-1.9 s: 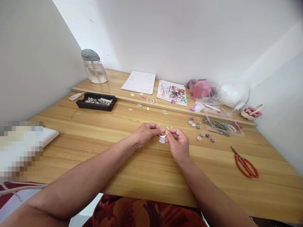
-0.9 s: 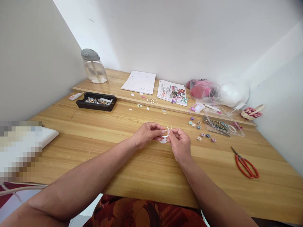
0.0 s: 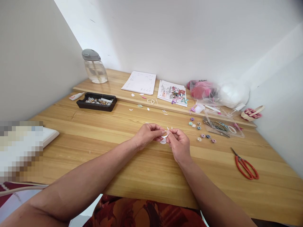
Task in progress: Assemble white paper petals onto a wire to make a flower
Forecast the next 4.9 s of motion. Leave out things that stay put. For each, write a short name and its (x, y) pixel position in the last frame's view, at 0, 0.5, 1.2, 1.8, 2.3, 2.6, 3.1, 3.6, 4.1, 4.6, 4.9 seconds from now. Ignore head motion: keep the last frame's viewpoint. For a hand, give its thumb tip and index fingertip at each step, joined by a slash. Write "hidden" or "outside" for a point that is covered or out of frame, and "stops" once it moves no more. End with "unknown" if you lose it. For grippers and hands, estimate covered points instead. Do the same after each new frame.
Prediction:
wire with white paper petals: (165, 136) (164, 135) (164, 134) (159, 124) (162, 125) (161, 129) (157, 125) (160, 130) (157, 127) (160, 131) (158, 127)
left hand: (167, 132)/(165, 133) (167, 132)/(164, 132) (167, 131)/(163, 132) (163, 119)/(158, 121) (165, 123)/(160, 126) (165, 126)/(162, 129) (159, 121)/(154, 124) (164, 128)/(158, 130) (158, 122)/(154, 125) (163, 130)/(158, 131) (159, 123)/(156, 126)
right hand: (168, 131)/(168, 134) (167, 131)/(168, 134) (167, 131)/(167, 134) (161, 125)/(162, 128) (167, 125)/(165, 126) (164, 123)/(164, 125) (162, 130)/(161, 131) (162, 124)/(163, 126) (160, 131)/(160, 134) (162, 125)/(162, 127) (158, 128)/(160, 131)

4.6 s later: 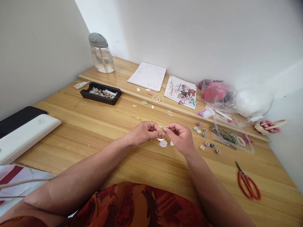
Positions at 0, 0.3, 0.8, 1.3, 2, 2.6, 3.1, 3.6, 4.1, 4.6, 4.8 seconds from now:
wire with white paper petals: (161, 136) (160, 131) (159, 134) (160, 132) (160, 136) (158, 130) (160, 135) (159, 131) (159, 131) (161, 133) (160, 131)
left hand: (165, 135)/(160, 135) (162, 127)/(158, 129) (164, 132)/(158, 133) (162, 128)/(157, 130) (165, 135)/(159, 135) (162, 127)/(155, 128) (165, 135)/(159, 135) (161, 127)/(157, 129) (161, 131)/(156, 131) (164, 131)/(159, 133) (161, 127)/(157, 129)
right hand: (164, 129)/(164, 131) (160, 131)/(162, 134) (164, 131)/(163, 132) (160, 132)/(162, 135) (165, 130)/(164, 130) (159, 134)/(161, 137) (164, 131)/(163, 132) (159, 133)/(161, 136) (163, 134)/(161, 134) (162, 130)/(164, 133) (161, 132)/(163, 135)

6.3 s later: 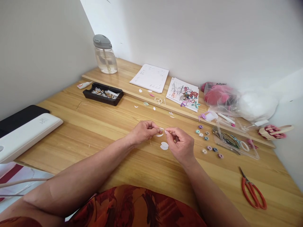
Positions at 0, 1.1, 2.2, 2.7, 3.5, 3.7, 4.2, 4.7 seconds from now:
right hand: (167, 133)/(165, 132) (165, 131)/(165, 132) (163, 136)/(160, 137) (165, 135)/(162, 134) (163, 132)/(164, 134) (162, 133)/(163, 136) (165, 134)/(164, 135) (166, 132)/(165, 132)

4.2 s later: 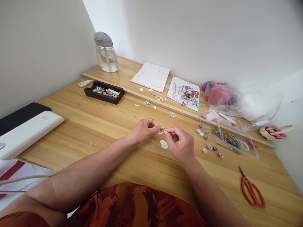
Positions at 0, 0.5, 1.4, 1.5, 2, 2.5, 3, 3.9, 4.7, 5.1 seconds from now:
wire with white paper petals: (161, 131) (162, 134) (162, 131) (162, 131) (160, 132) (162, 137) (162, 132) (161, 131) (164, 145) (165, 139)
left hand: (164, 128)/(158, 129) (166, 133)/(160, 133) (164, 127)/(159, 129) (164, 126)/(159, 128) (164, 130)/(159, 131) (167, 137)/(163, 138) (165, 128)/(161, 130) (164, 128)/(160, 129) (168, 145)/(166, 144) (168, 136)/(164, 136)
right hand: (166, 133)/(165, 134) (167, 131)/(166, 131) (163, 131)/(164, 135) (162, 132)/(163, 135) (165, 136)/(161, 136) (166, 133)/(165, 134) (164, 131)/(165, 134) (164, 135)/(161, 135) (170, 140)/(169, 140) (167, 139)/(167, 142)

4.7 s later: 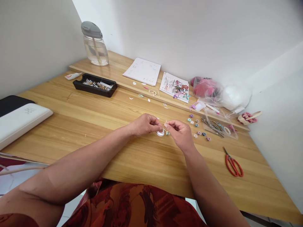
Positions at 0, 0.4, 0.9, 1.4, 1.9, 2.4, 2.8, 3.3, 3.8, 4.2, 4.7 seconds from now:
left hand: (164, 130)/(162, 130) (164, 122)/(159, 123) (163, 122)/(159, 123) (165, 131)/(163, 131) (164, 121)/(160, 123) (165, 132)/(162, 132) (166, 124)/(161, 125) (163, 131)/(162, 131) (165, 124)/(161, 125) (163, 124)/(160, 124) (163, 130)/(162, 132)
right hand: (165, 125)/(164, 127) (163, 126)/(163, 129) (165, 130)/(162, 130) (167, 126)/(166, 126) (162, 130)/(161, 132) (167, 128)/(166, 128) (163, 130)/(163, 132) (167, 129)/(166, 129) (164, 129)/(163, 132) (163, 131)/(161, 132) (167, 130)/(165, 131)

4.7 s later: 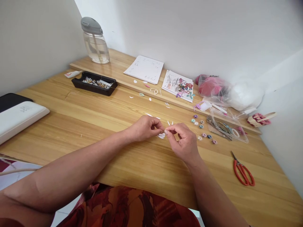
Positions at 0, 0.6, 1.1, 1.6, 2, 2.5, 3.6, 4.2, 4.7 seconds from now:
wire with white paper petals: (162, 133) (163, 130) (162, 124) (161, 121) (160, 119) (159, 117) (163, 125) (158, 116) (155, 112)
left hand: (164, 131)/(163, 134) (168, 125)/(163, 127) (165, 120)/(162, 122) (163, 117)/(161, 119) (162, 115)/(159, 117) (160, 113)/(158, 116) (165, 119)/(163, 123) (160, 111)/(157, 115) (157, 108)/(154, 111)
right hand: (168, 132)/(166, 133) (163, 132)/(163, 134) (164, 131)/(163, 133) (163, 132)/(162, 131) (164, 132)/(164, 129) (170, 128)/(168, 125) (178, 124)/(179, 119) (177, 126)/(178, 120) (178, 127)/(176, 122)

